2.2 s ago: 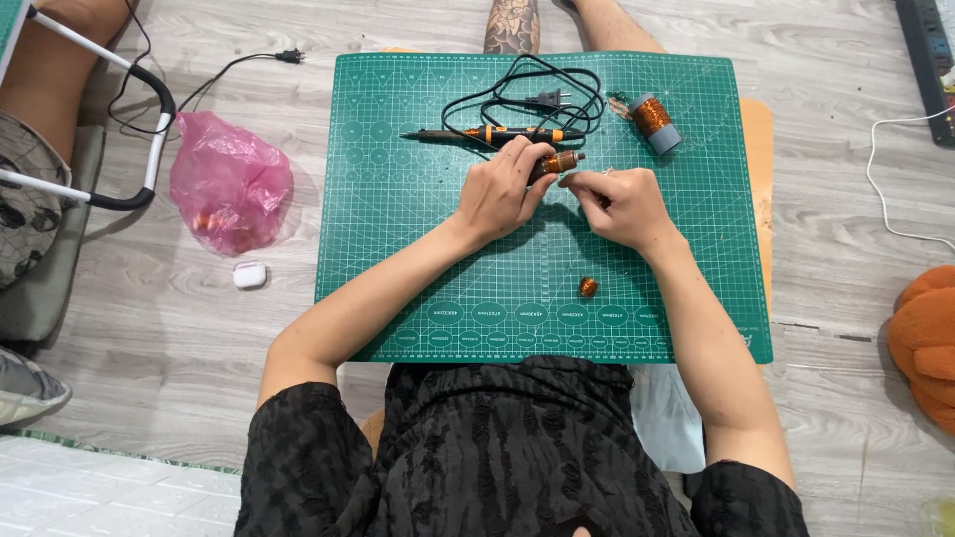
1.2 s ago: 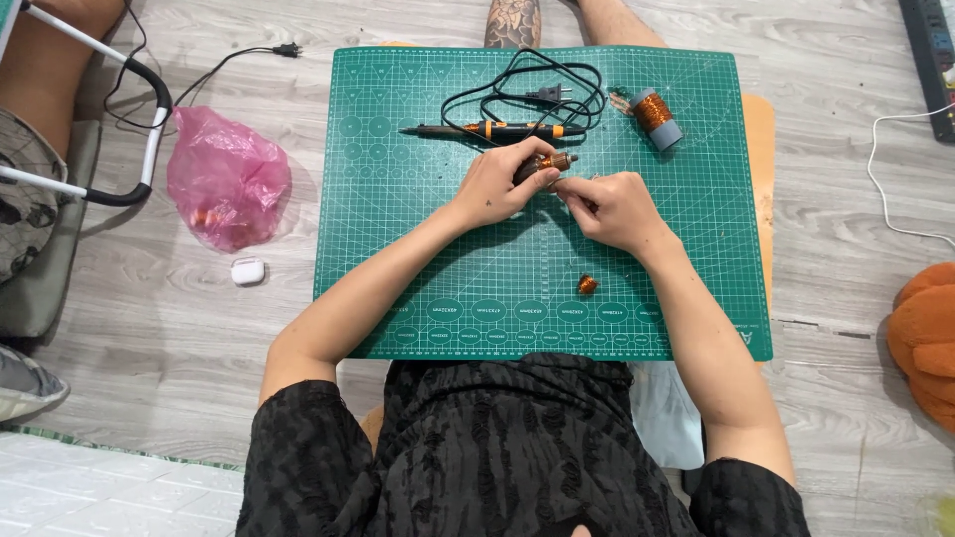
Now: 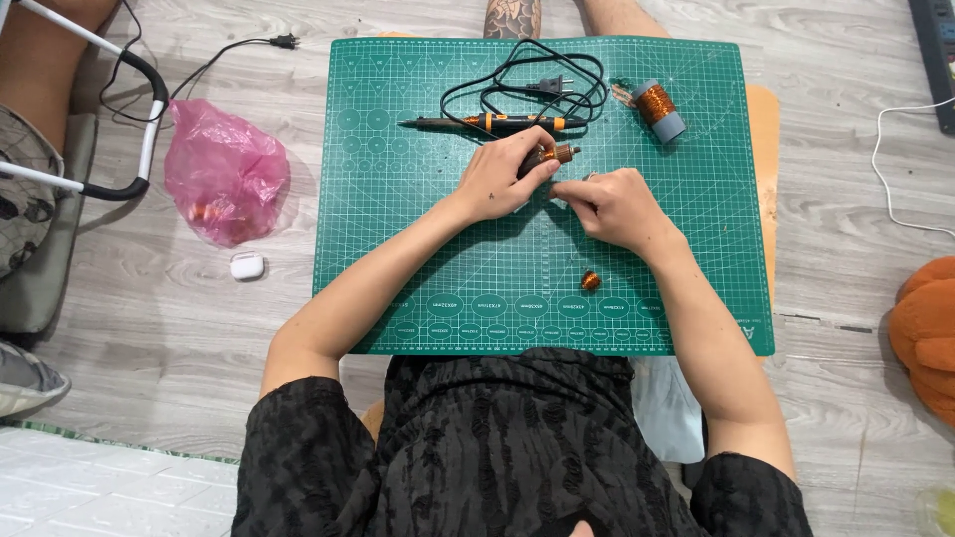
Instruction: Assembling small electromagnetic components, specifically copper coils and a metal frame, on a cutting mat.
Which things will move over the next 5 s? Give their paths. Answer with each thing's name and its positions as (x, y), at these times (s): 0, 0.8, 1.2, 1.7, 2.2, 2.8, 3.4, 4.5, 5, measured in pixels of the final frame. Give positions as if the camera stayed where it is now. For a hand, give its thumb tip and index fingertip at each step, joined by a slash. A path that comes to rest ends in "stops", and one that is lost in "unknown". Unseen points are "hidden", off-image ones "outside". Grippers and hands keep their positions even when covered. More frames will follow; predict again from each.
motor armature with copper windings: (545, 155) (530, 130) (531, 129) (526, 129) (542, 178) (561, 207) (550, 184) (544, 157) (544, 157)
left hand: (552, 165)/(552, 155) (537, 129)/(541, 135) (539, 129)/(541, 135) (535, 126)/(539, 133) (561, 183)/(561, 178) (563, 217)/(567, 202) (560, 193)/(567, 171) (547, 158)/(551, 149) (547, 155)/(548, 145)
right hand: (571, 188)/(557, 195) (566, 177)/(552, 177) (557, 188)/(547, 190) (566, 186)/(550, 194) (580, 178)/(565, 183) (585, 166)/(578, 168) (578, 167)/(577, 175) (578, 171)/(558, 167) (583, 167)/(563, 165)

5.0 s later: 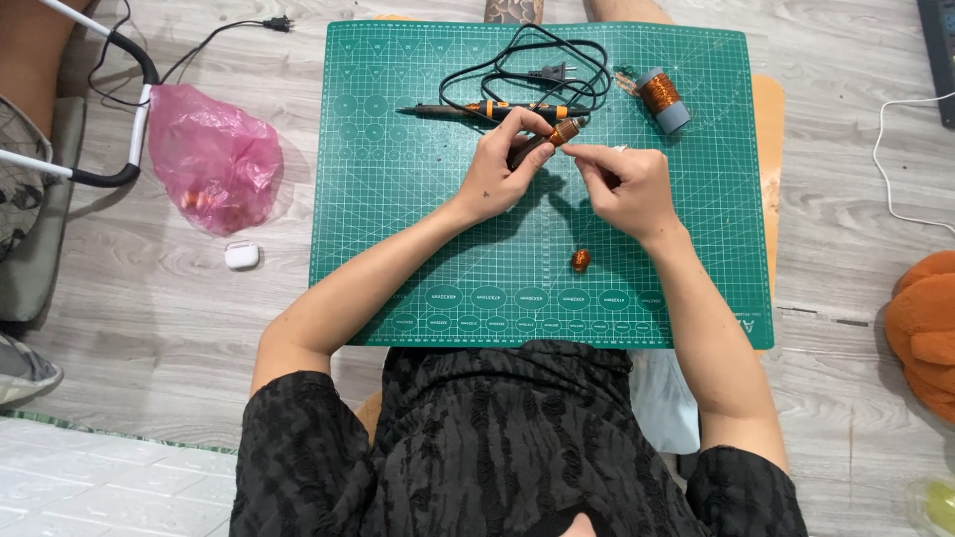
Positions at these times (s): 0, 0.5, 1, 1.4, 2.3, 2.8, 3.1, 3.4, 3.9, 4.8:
motor armature with copper windings: (546, 143) (565, 165) (563, 193) (561, 188) (555, 166) (545, 147) (547, 149) (546, 152) (553, 180) (556, 189)
left hand: (549, 141)/(550, 131) (568, 178)/(576, 164) (571, 204)/(583, 172) (570, 198)/(587, 157) (566, 177)/(563, 165) (556, 147)/(551, 137) (557, 149)/(553, 136) (555, 152)/(552, 126) (562, 188)/(567, 136) (569, 207)/(572, 173)
right hand: (586, 154)/(566, 151) (591, 165)/(571, 159) (582, 166)/(584, 162) (578, 159)/(596, 164) (572, 161)/(572, 169) (582, 164)/(562, 160) (584, 169)/(562, 169) (583, 166)/(568, 168) (575, 170)/(575, 169) (575, 161)/(588, 164)

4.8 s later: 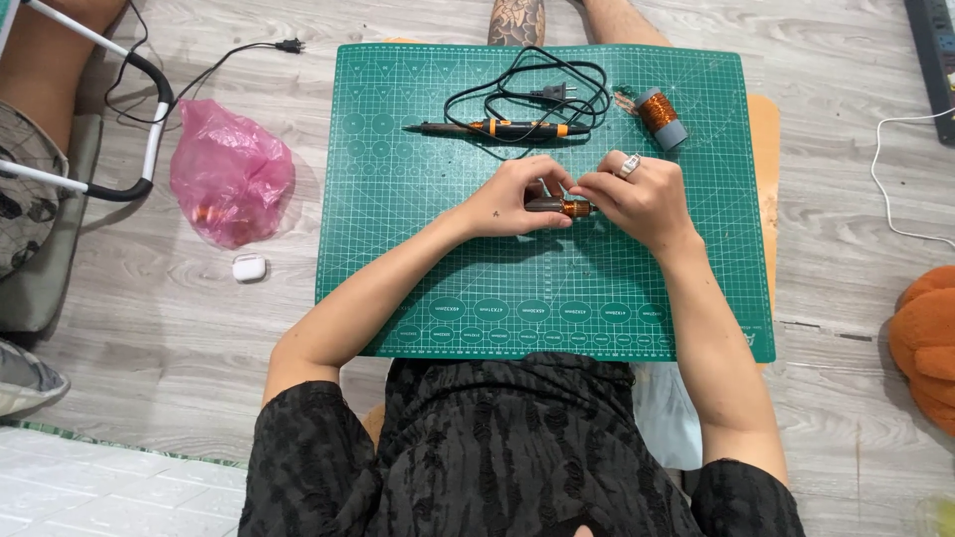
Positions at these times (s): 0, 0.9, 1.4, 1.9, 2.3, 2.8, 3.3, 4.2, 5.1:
motor armature with copper windings: (558, 206) (553, 183) (547, 161) (561, 192) (563, 209) (565, 215) (563, 208) (543, 164) (553, 182)
left hand: (570, 222)/(573, 190) (567, 189)/(566, 180) (553, 155)/(551, 150) (567, 196)/(565, 172) (570, 219)/(577, 149) (575, 228)/(583, 167) (577, 217)/(575, 199) (554, 161)/(546, 152) (564, 200)/(555, 170)
right hand: (575, 179)/(589, 182) (580, 178)/(579, 186) (586, 180)/(568, 191) (595, 189)/(574, 189) (581, 180)/(568, 182) (586, 174)/(580, 183) (583, 177)/(591, 182) (593, 173)/(566, 183) (591, 181)/(583, 148)

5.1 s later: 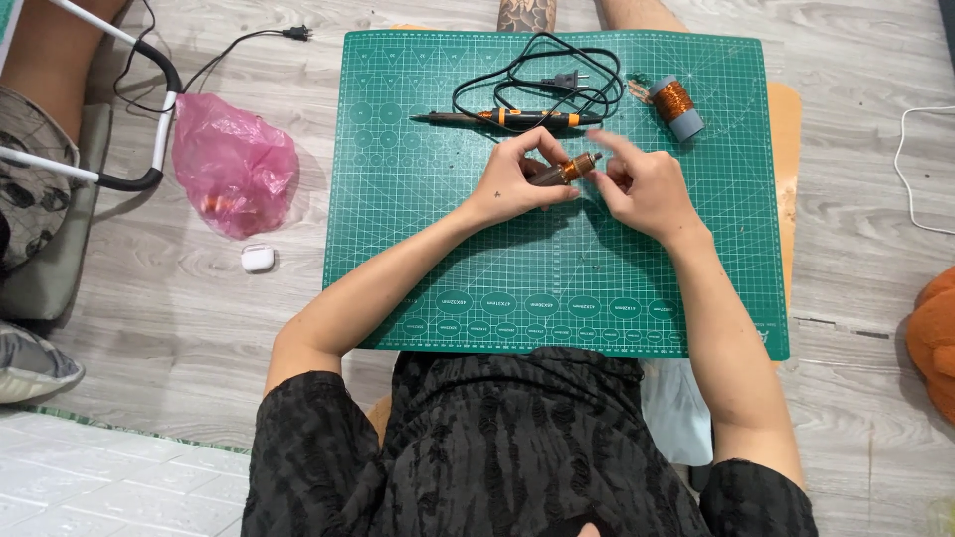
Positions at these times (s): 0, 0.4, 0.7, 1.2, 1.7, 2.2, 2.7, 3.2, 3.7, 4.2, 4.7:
motor armature with copper windings: (561, 173) (572, 199) (572, 206) (571, 204) (570, 205) (572, 206) (573, 206) (570, 191) (563, 167) (562, 166) (566, 178)
left hand: (572, 193)/(564, 161) (580, 218)/(579, 188) (576, 227)/(585, 168) (578, 227)/(583, 189) (577, 227)/(576, 194) (578, 228)/(576, 195) (580, 227)/(576, 194) (580, 206)/(576, 181) (577, 180)/(570, 170) (574, 178)/(574, 174) (580, 189)/(578, 180)
right hand: (601, 172)/(593, 138) (601, 171)/(594, 171) (587, 169)/(597, 173) (589, 169)/(599, 170) (585, 171)/(598, 170) (587, 174)/(601, 172) (588, 175)/(603, 173) (589, 168)/(601, 169) (590, 171)/(584, 172) stops

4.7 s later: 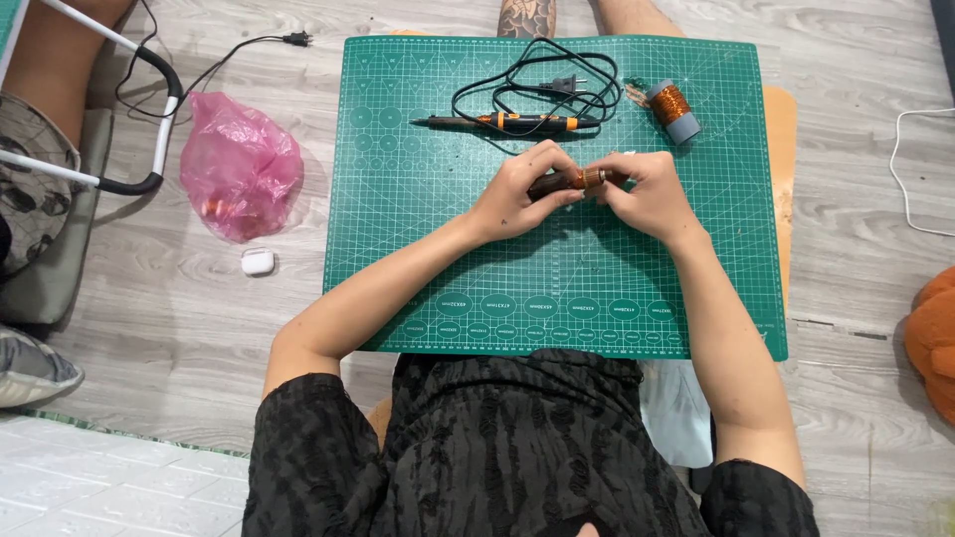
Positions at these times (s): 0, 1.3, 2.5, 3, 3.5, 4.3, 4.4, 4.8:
motor armature with copper windings: (567, 180) (566, 210) (564, 207) (567, 202) (564, 202) (560, 194) stops
left hand: (581, 191)/(579, 182) (572, 223)/(570, 203) (573, 224)/(567, 195) (574, 224)/(573, 179) (570, 219)/(573, 187) (568, 207)/(567, 182) stops
right hand: (597, 182)/(582, 178) (580, 185)/(589, 188) stops

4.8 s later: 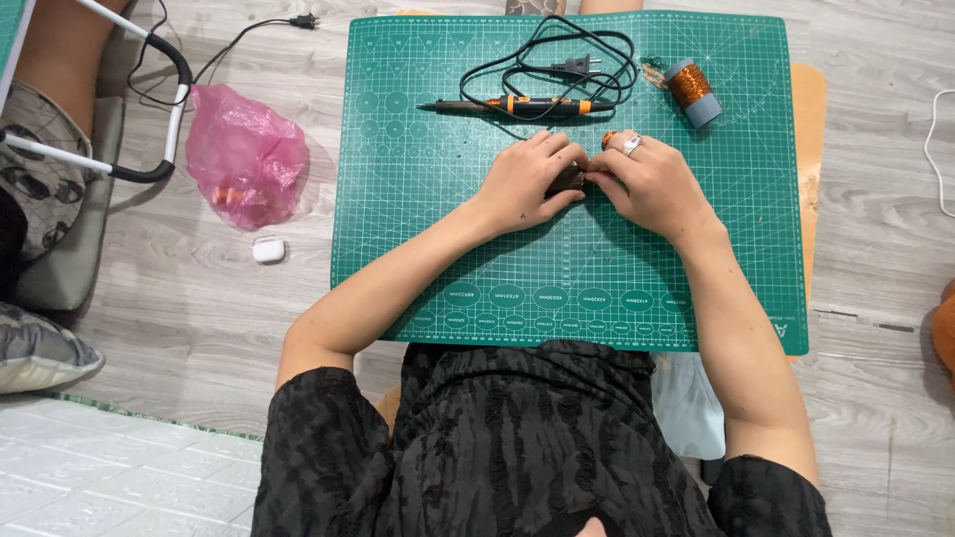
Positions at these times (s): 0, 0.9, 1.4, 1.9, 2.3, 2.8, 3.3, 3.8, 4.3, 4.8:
motor armature with copper windings: (570, 179) (565, 147) (586, 175) (591, 200) (591, 200) (588, 195) stops
left hand: (579, 189)/(579, 162) (579, 155)/(570, 136) (591, 190)/(591, 167) (596, 215)/(591, 192) (594, 215)/(596, 191) (592, 210)/(587, 186) (590, 204)/(588, 176) stops
right hand: (592, 165)/(596, 166) (599, 160)/(590, 160) (610, 159)/(598, 158) (610, 161)/(604, 162) (612, 160)/(600, 164) (603, 160)/(609, 166) (607, 164)/(612, 164) stops

